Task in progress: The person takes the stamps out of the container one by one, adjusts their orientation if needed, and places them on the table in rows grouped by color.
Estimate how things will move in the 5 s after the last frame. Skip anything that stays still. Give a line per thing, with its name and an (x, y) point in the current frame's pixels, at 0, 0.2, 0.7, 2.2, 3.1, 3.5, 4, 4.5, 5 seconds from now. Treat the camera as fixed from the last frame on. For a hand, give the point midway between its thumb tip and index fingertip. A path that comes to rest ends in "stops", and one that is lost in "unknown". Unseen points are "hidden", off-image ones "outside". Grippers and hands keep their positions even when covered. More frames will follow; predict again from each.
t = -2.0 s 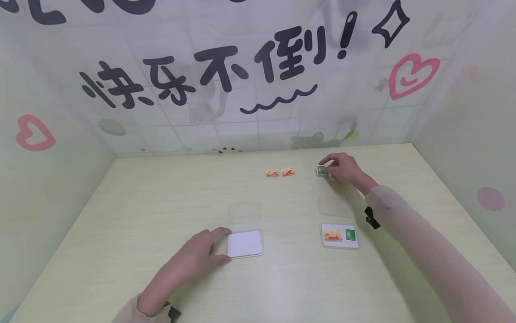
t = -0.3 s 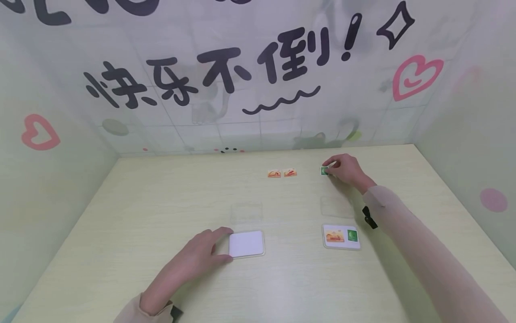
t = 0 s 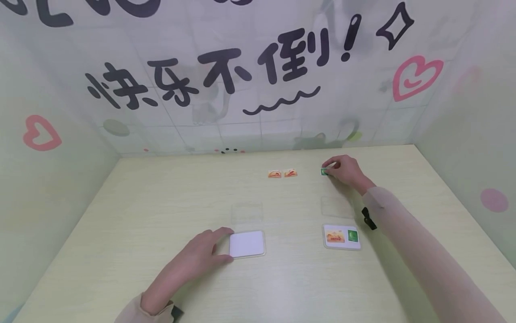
left hand: (226, 245) (226, 245) (226, 245) (267, 246) (283, 241) (289, 240) (296, 238) (304, 235) (307, 231)
right hand: (316, 169) (316, 169) (316, 169) (320, 174) (322, 180) (323, 185) (326, 189) (326, 197) (326, 202)

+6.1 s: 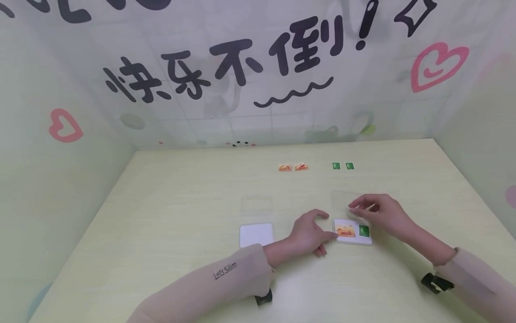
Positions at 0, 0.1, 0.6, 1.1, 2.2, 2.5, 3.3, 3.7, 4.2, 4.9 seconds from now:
right hand: (344, 211) (345, 212) (345, 220) (346, 224) (344, 229) (344, 229) (344, 230) (346, 229) (346, 225) (347, 221)

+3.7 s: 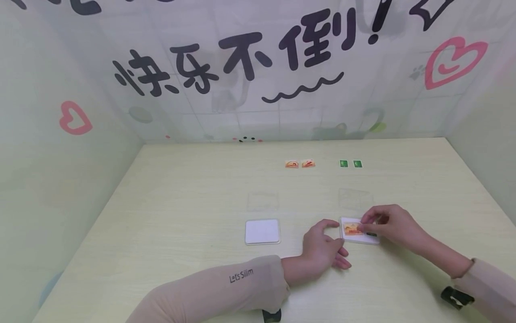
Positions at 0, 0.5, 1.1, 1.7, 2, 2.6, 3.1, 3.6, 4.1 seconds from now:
orange stamp: (354, 229) (355, 227) (355, 224) (356, 218) (357, 212) (356, 202) (351, 195) (348, 190) (348, 188)
right hand: (353, 228) (354, 224) (355, 220) (355, 213) (356, 208) (355, 198) (349, 193) (346, 187) (347, 185)

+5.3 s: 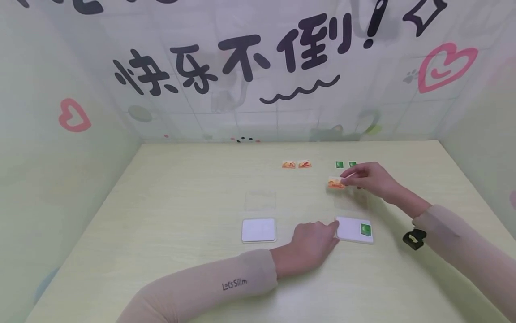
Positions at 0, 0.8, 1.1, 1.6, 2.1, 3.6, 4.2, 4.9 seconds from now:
orange stamp: (336, 183) (333, 180) (330, 177) (325, 174) (319, 171) (299, 166) (292, 163) (287, 162)
left hand: (328, 235) (326, 245) (328, 248) (328, 248) (328, 250) stops
right hand: (334, 180) (330, 176) (328, 174) (321, 171) (316, 168) (296, 162) (289, 158) (284, 158)

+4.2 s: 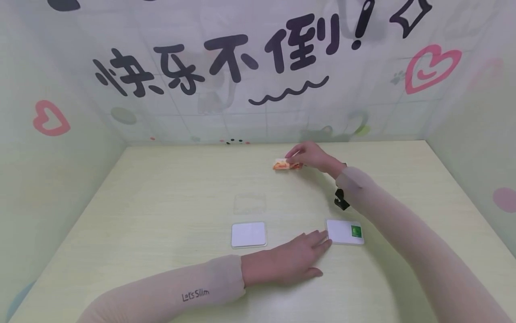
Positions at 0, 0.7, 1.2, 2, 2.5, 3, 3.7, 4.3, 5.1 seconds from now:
orange stamp: (282, 164) (277, 164) (274, 164) (269, 163) (267, 164) stops
right hand: (280, 160) (274, 160) (271, 159) (265, 159) (263, 159) (262, 161) (263, 160) (268, 157) (272, 156)

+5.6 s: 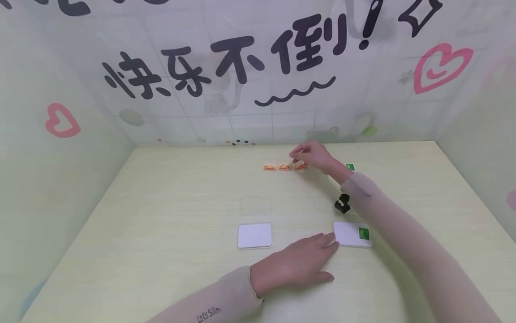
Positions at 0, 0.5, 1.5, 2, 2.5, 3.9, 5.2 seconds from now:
right hand: (284, 156) (287, 157) (294, 159) (299, 165) (310, 176) (329, 191) (346, 205)

